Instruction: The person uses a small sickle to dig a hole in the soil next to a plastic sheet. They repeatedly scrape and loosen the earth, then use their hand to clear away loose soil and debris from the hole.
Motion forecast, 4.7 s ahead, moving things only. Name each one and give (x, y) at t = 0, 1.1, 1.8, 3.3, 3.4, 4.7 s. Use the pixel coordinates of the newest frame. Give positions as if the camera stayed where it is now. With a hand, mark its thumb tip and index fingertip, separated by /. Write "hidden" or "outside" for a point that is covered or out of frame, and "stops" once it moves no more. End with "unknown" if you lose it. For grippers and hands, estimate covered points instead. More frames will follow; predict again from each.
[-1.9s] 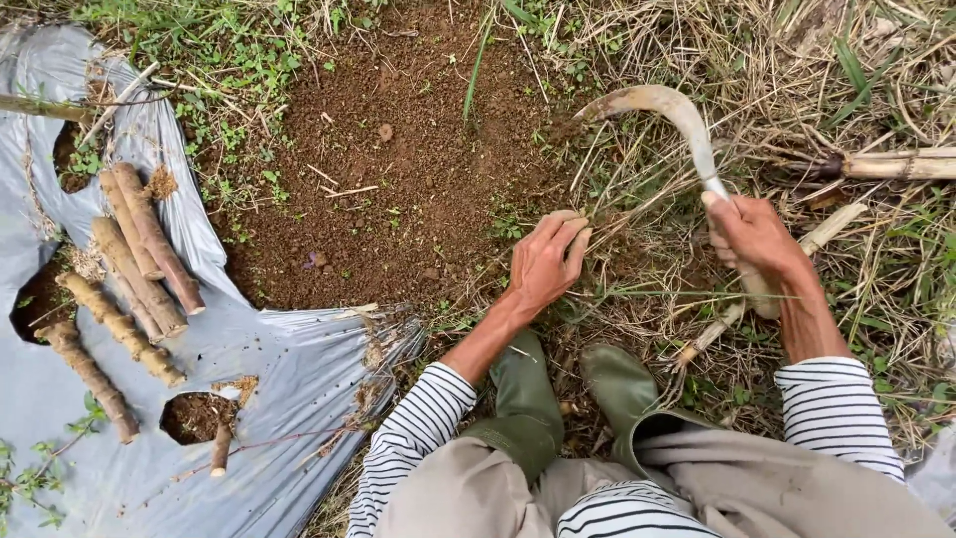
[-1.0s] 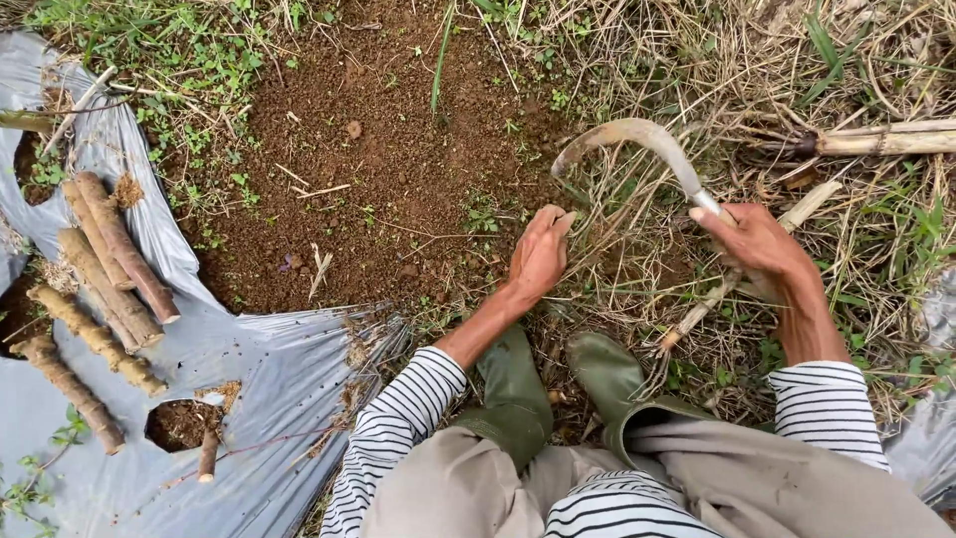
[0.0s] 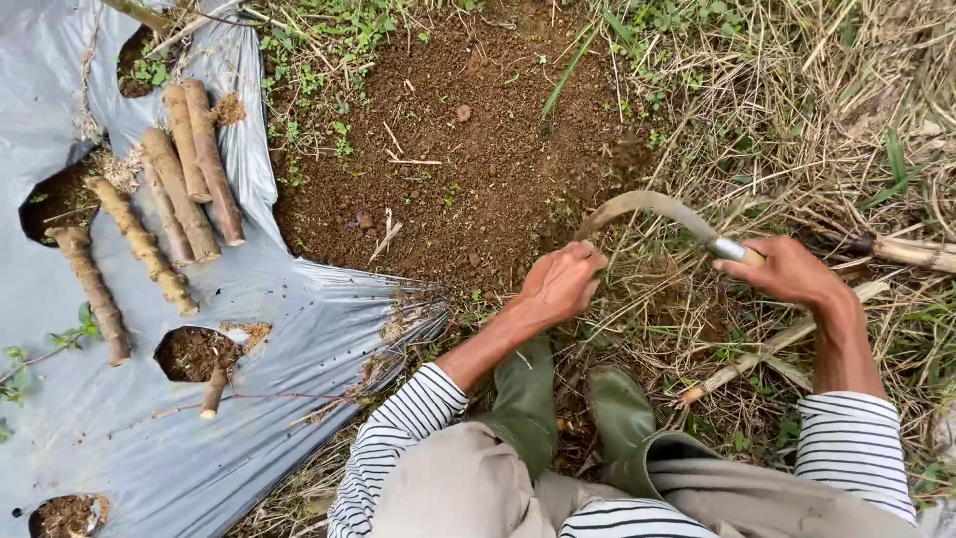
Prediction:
small sickle with wooden handle: (708, 236) (698, 44) (759, 79) (597, 17) (598, 27) (528, 140)
left hand: (587, 279)/(585, 284) (645, 11)/(597, 5) (603, 57)/(611, 62) (517, 153)/(499, 115) (525, 148)/(488, 113) (471, 153)/(429, 124)
right hand: (725, 265)/(729, 272) (692, 101)/(720, 99) (763, 123)/(770, 130) (634, 48)/(651, 45) (634, 60)/(648, 55) (536, 171)/(563, 185)

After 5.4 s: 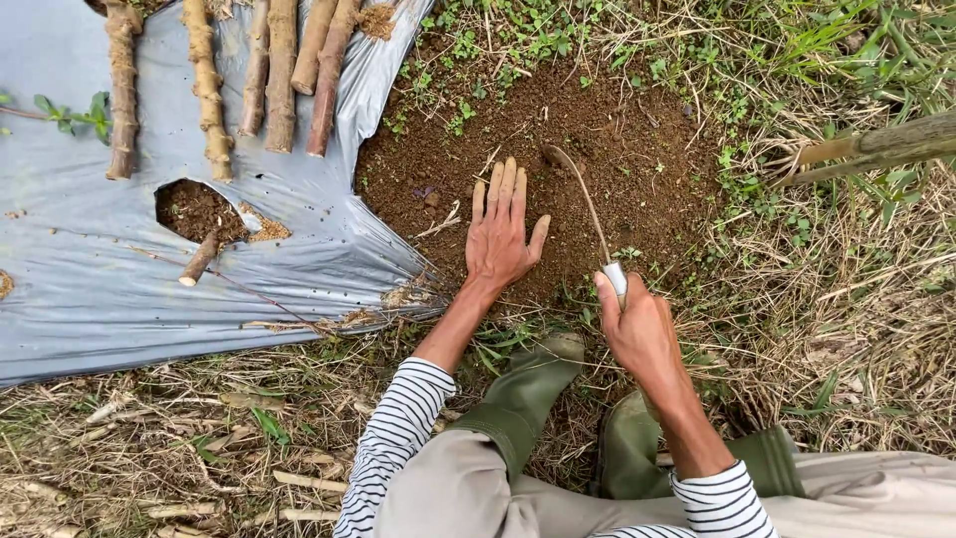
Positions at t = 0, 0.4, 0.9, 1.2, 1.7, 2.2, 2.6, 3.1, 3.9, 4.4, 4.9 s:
small sickle with wooden handle: (609, 262) (612, 271) (606, 275) (612, 283) (623, 257) (649, 264) (654, 276) (694, 260) (621, 256) (622, 247) (647, 289)
left hand: (548, 217)/(524, 169) (548, 216)/(522, 167) (543, 213)/(513, 166) (545, 214)/(515, 167) (546, 215)/(518, 165) (545, 214)/(518, 164) (546, 214)/(518, 165) (547, 215)/(519, 165) (544, 217)/(519, 164) (537, 217)/(514, 163) (525, 211)/(512, 165)
right hand: (599, 287)/(608, 309) (606, 299)/(611, 323) (604, 305)/(611, 322) (599, 304)/(609, 324) (624, 286)/(618, 309) (651, 292)/(634, 323) (653, 298)/(636, 329) (678, 286)/(656, 320) (631, 286)/(631, 312) (616, 281)/(629, 305) (617, 313)/(639, 334)

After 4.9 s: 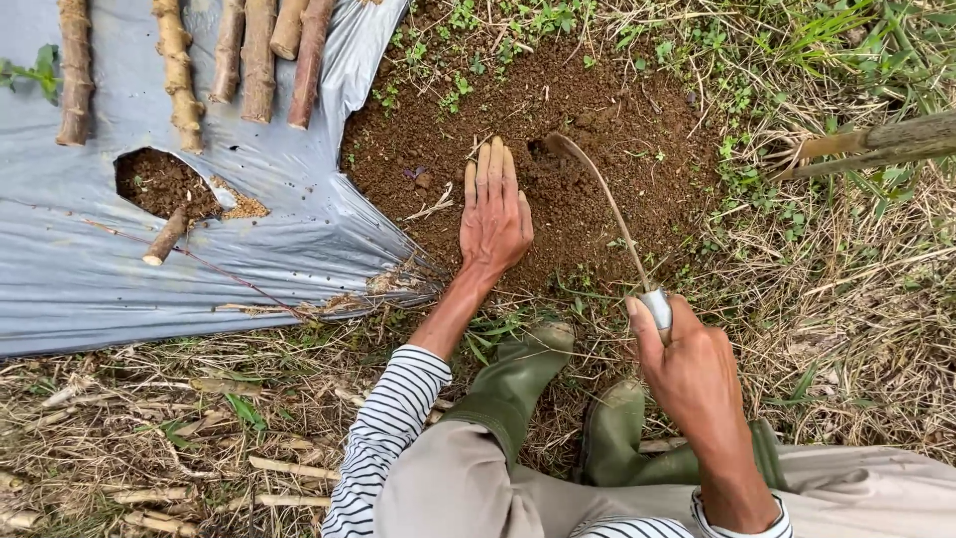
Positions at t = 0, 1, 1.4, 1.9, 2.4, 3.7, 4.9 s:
small sickle with wooden handle: (647, 287) (641, 238) (648, 264) (632, 227) (644, 238) (655, 241) (646, 231)
right hand: (616, 311)/(637, 333) (630, 267)/(637, 292) (629, 284)/(641, 312) (629, 255)/(632, 284) (639, 264)/(641, 289) (654, 261)/(639, 299) (646, 255)/(627, 295)

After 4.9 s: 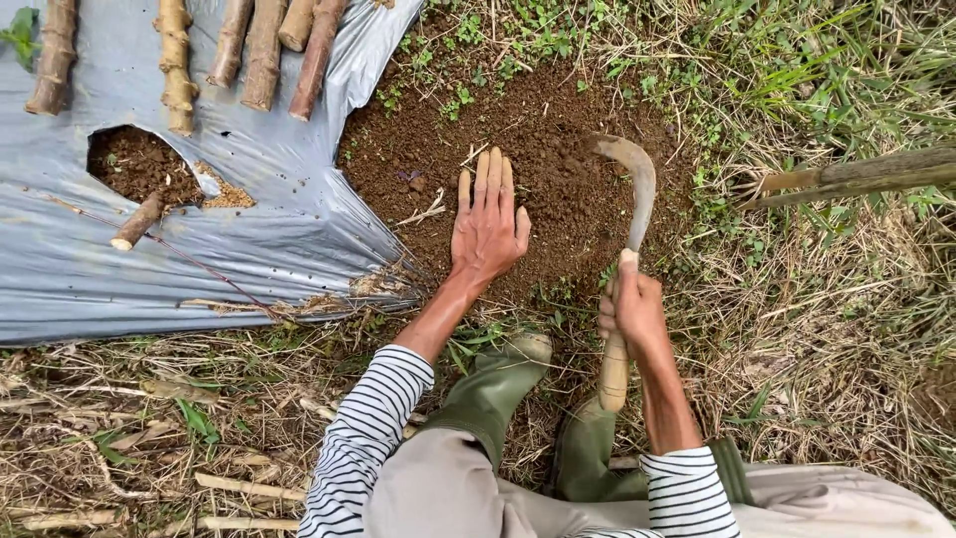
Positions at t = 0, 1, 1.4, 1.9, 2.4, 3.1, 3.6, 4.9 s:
small sickle with wooden handle: (635, 239) (657, 287) (610, 298) (599, 287) (611, 266) (625, 262) (607, 287) (615, 224)
right hand: (634, 262)/(614, 300) (630, 309)/(634, 333) (597, 311)/(609, 331) (593, 305)/(617, 316) (610, 288)/(634, 304) (626, 287)/(651, 301) (594, 300)/(603, 325) (614, 250)/(601, 281)

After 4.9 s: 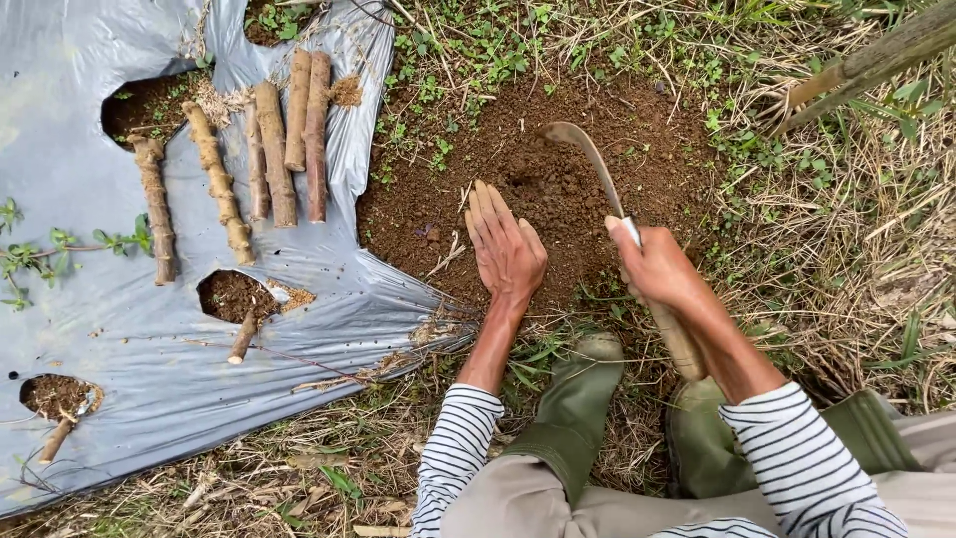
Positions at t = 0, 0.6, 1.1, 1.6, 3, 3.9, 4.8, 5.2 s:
small sickle with wooden handle: (620, 214) (680, 230) (644, 221) (631, 234) (645, 230) (636, 238) (657, 272) (644, 273)
right hand: (626, 240)/(628, 273) (663, 254)/(671, 289) (655, 239)/(654, 278) (639, 256)/(635, 292) (656, 251)/(652, 287) (638, 262)/(647, 289) (645, 295)/(678, 314) (640, 291)/(679, 302)

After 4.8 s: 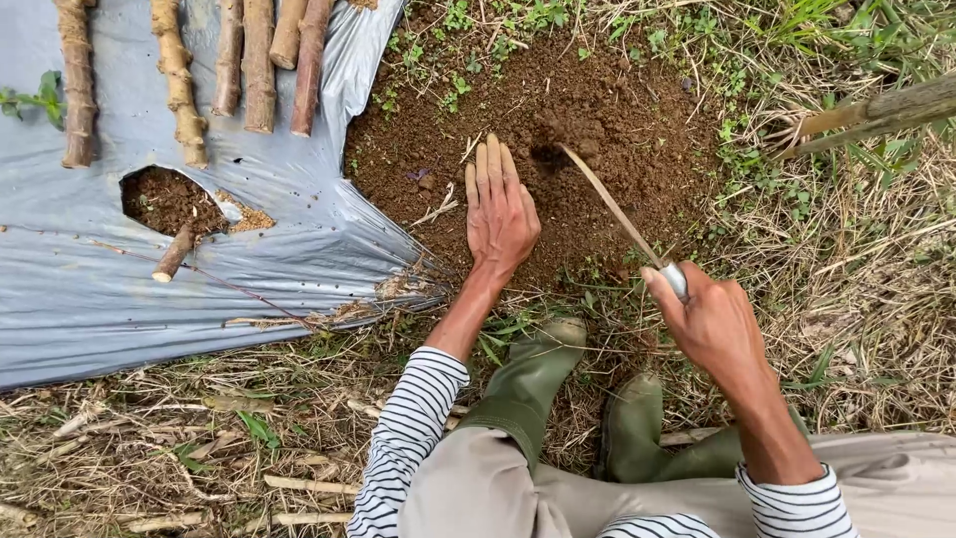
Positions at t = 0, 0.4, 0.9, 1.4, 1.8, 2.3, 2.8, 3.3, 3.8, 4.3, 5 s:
small sickle with wooden handle: (659, 263) (644, 262) (678, 288) (649, 256) (727, 237) (714, 230) (672, 244) (647, 247) (677, 241) (633, 223) (713, 233)
left hand: (518, 189)/(506, 146) (517, 188)/(504, 146) (519, 189)/(506, 147) (521, 186)/(504, 143) (614, 205)/(594, 131) (590, 178)/(589, 154) (500, 167)/(489, 154) (553, 200)/(512, 134) (547, 208)/(503, 142) (577, 227)/(545, 170) (619, 200)/(612, 141)
right hand: (644, 284)/(667, 308) (639, 279)/(668, 297) (671, 304)/(705, 313) (647, 280)/(663, 292) (711, 259)/(699, 288) (699, 248)/(688, 283) (669, 275)/(664, 285) (644, 263)/(636, 292) (654, 262)/(651, 293) (627, 242)/(622, 266) (692, 249)/(689, 286)

